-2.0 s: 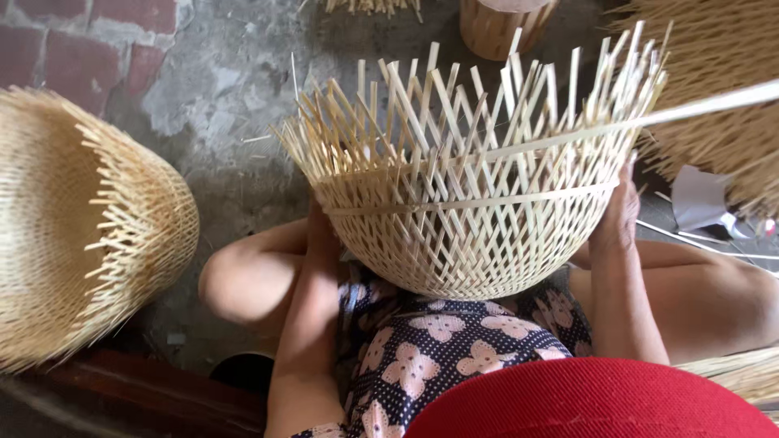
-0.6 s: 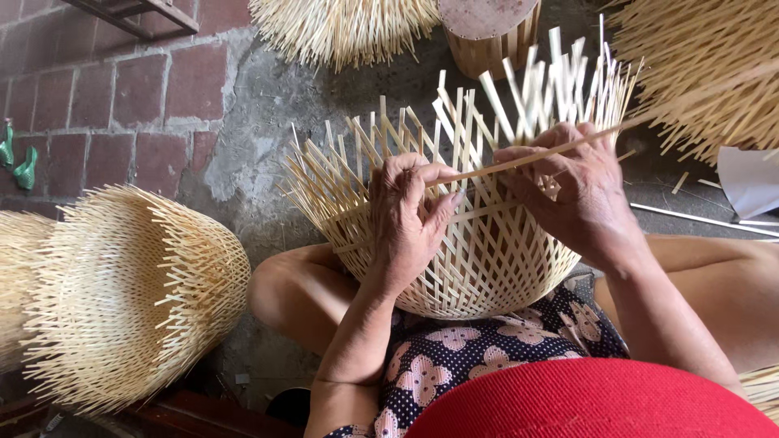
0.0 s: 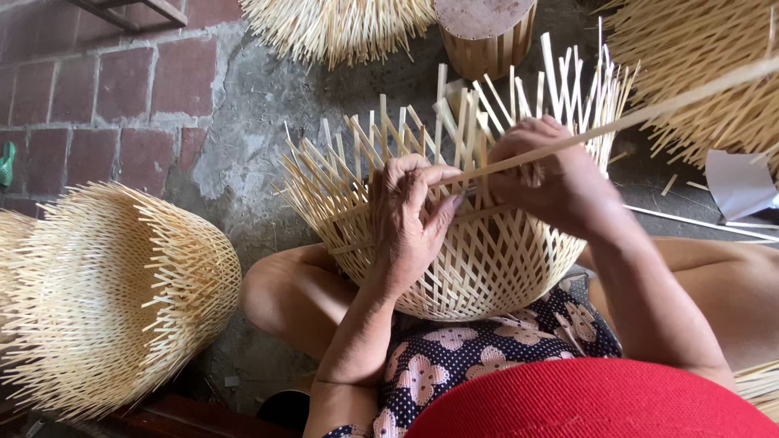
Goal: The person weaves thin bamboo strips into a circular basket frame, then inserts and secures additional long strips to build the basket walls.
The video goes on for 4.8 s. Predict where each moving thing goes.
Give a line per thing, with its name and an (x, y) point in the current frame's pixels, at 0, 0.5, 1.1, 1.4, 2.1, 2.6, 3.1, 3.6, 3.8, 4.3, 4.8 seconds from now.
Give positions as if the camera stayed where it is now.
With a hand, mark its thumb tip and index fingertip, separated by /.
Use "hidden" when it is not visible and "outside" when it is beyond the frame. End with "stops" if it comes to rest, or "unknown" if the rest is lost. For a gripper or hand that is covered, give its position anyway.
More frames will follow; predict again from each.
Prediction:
long flat bamboo strip: (602, 130) (599, 140) (601, 133) (604, 134) (604, 130) (603, 125) (596, 130) (601, 142) (603, 138) (627, 140) (635, 106)
left hand: (464, 198)/(449, 173) (465, 198)/(456, 169) (459, 218)/(454, 173) (460, 208)/(456, 172) (467, 201)/(457, 177) (476, 193)/(459, 172) (483, 196)/(467, 173) (473, 210)/(467, 175) (481, 203)/(474, 167) (480, 199)/(453, 139) (480, 194)/(468, 143)
right hand: (502, 177)/(499, 165) (492, 183)/(507, 184) (479, 204)/(477, 182) (476, 207)/(490, 187) (480, 187)/(489, 181) (491, 177)/(493, 172) (515, 178)/(513, 166) (485, 170)/(488, 170) (542, 189)/(540, 181) (532, 166)/(559, 161) (594, 151)/(608, 116)

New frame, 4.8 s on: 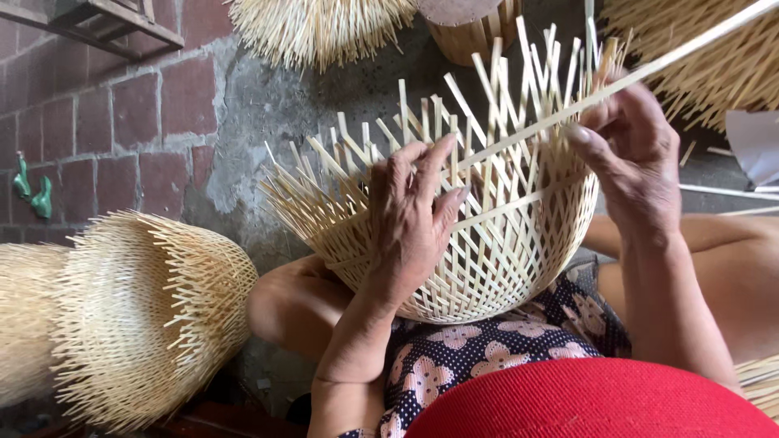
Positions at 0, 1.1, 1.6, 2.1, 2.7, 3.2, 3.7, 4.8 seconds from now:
long flat bamboo strip: (621, 84) (610, 105) (608, 104) (599, 100) (601, 106) (604, 127) (605, 113) (557, 93)
left hand: (467, 194)/(445, 144) (474, 194)/(453, 143) (469, 189)/(443, 133) (476, 183)/(468, 148) (478, 186)/(432, 111) (468, 173)/(452, 124) (467, 172)/(445, 117) (468, 179)/(452, 126)
right hand: (583, 137)/(596, 96) (503, 176)/(502, 156) (505, 171)/(504, 161) (503, 162)/(505, 145) (514, 167)/(507, 162) (540, 176)/(535, 166) (575, 169)/(560, 162) (544, 108)/(537, 143)

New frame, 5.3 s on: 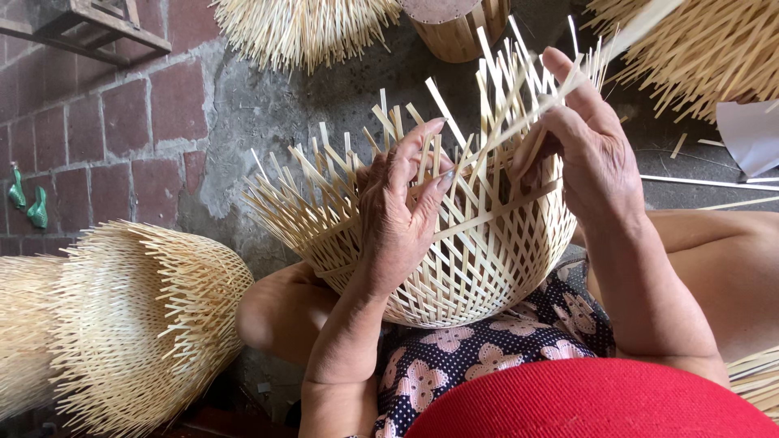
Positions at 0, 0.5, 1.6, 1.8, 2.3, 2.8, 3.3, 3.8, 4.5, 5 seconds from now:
long flat bamboo strip: (572, 80) (603, 71) (547, 128) (549, 129) (583, 101) (585, 94) (586, 84) (572, 89) (564, 90) (556, 84)
left hand: (450, 177)/(433, 129) (447, 176)/(419, 125) (450, 193)/(429, 202) (447, 196)/(432, 187) (464, 199)/(452, 170) (468, 202)/(452, 171) (456, 200)/(421, 166) (464, 207)/(433, 171) (464, 204)/(410, 161) (462, 199)/(399, 154)
right hand: (544, 106)/(547, 75) (514, 142)/(543, 135) (533, 131)/(549, 133) (527, 128)/(546, 133) (482, 151)/(477, 134) (469, 148)/(466, 126) (465, 153)/(464, 105) (457, 150)/(461, 141) (453, 147)/(452, 126) (433, 154)/(440, 110)

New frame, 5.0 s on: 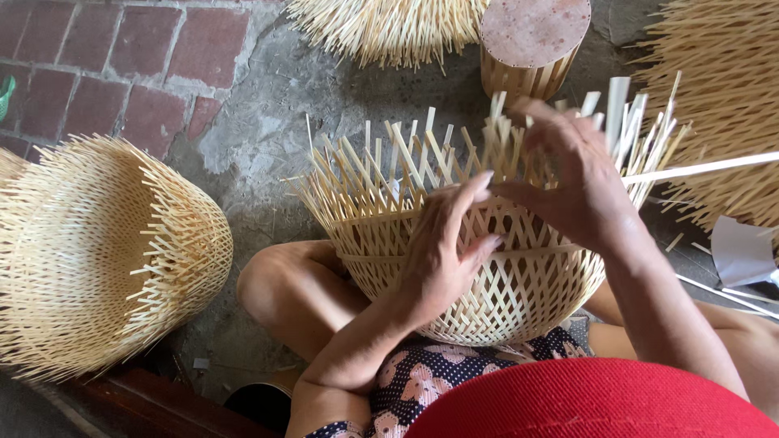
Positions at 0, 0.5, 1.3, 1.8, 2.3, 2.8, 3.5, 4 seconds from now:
unfinished open-weave bamboo basket: (477, 237) (475, 230) (464, 220) (454, 220) (460, 217) (473, 223) (499, 226) (488, 218)
long flat bamboo strip: (639, 178) (640, 167) (620, 156) (630, 140) (602, 152) (639, 159) (679, 160) (650, 166)
left hand: (505, 243)/(482, 185) (503, 250)/(480, 201) (509, 243)/(488, 197) (460, 217)/(437, 194) (428, 218)/(402, 197) (477, 265)/(431, 206) (482, 243)/(437, 194) (564, 357)/(533, 244)
right hand: (493, 195)/(511, 160) (495, 183)/(491, 163) (481, 181)/(480, 164) (505, 191)/(522, 151) (541, 193)/(555, 176) (666, 203)/(669, 187) (652, 201)/(651, 173) (643, 195)/(643, 174)

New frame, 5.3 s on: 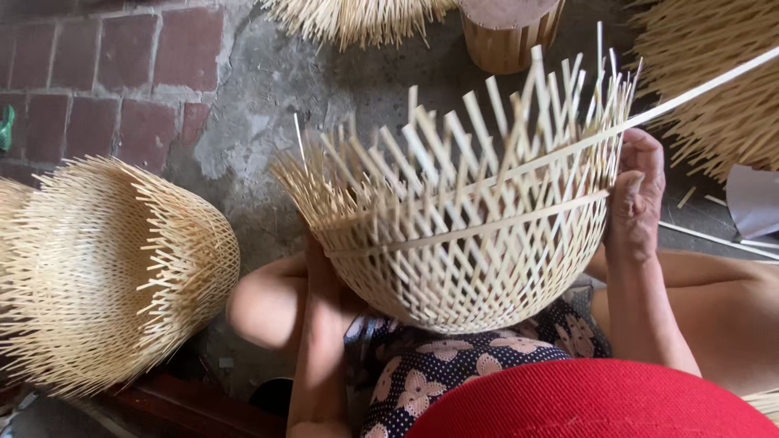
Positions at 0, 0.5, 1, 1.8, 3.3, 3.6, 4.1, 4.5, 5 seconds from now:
long flat bamboo strip: (633, 122) (553, 138) (576, 130) (557, 145) (592, 175) (593, 165) (580, 175) (575, 178) (582, 184)
left hand: (338, 216)/(310, 192) (313, 213)/(299, 191) (410, 237)/(365, 194) (409, 228)/(372, 185) (454, 213)/(435, 194) (448, 216)/(428, 196) stops
right hand: (632, 180)/(621, 140) (577, 188)/(608, 135) (600, 170)/(628, 134) (605, 179)/(636, 143) (523, 182)/(526, 157) (500, 200)/(517, 179) (510, 202)/(522, 188) (495, 197)/(499, 171) (492, 203)/(506, 195)

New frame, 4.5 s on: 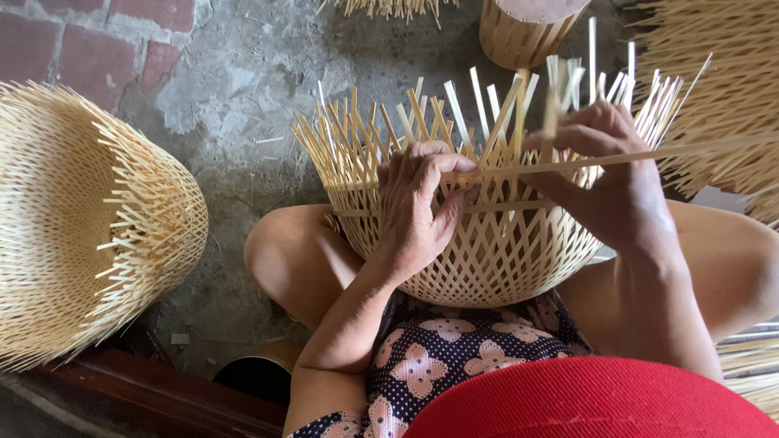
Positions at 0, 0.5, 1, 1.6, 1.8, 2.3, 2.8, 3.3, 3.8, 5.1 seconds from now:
unfinished open-weave bamboo basket: (477, 191) (477, 190) (478, 194) (480, 194) (485, 201) (487, 212) (487, 215) (483, 217) (478, 219) (481, 208)
long flat bamboo strip: (621, 158) (628, 164) (623, 153) (635, 160) (645, 175) (597, 209) (639, 179) (634, 210) (646, 164) (644, 154)
left hand: (473, 191)/(464, 165) (472, 188)/(463, 164) (476, 184)/(473, 123) (498, 187)/(491, 141) (502, 187)/(513, 168) (519, 198)/(511, 180) (510, 202)/(524, 164) (509, 208)/(500, 129) (504, 201)/(503, 135) (496, 202)/(495, 177)
right hand: (526, 174)/(535, 147) (518, 181)/(534, 174) (511, 177)/(517, 169) (535, 174)/(539, 165) (578, 194)/(558, 187) (557, 178)/(556, 163) (582, 182)/(578, 173) (506, 187)/(510, 180) (605, 173)/(617, 150) (531, 212)/(546, 196)

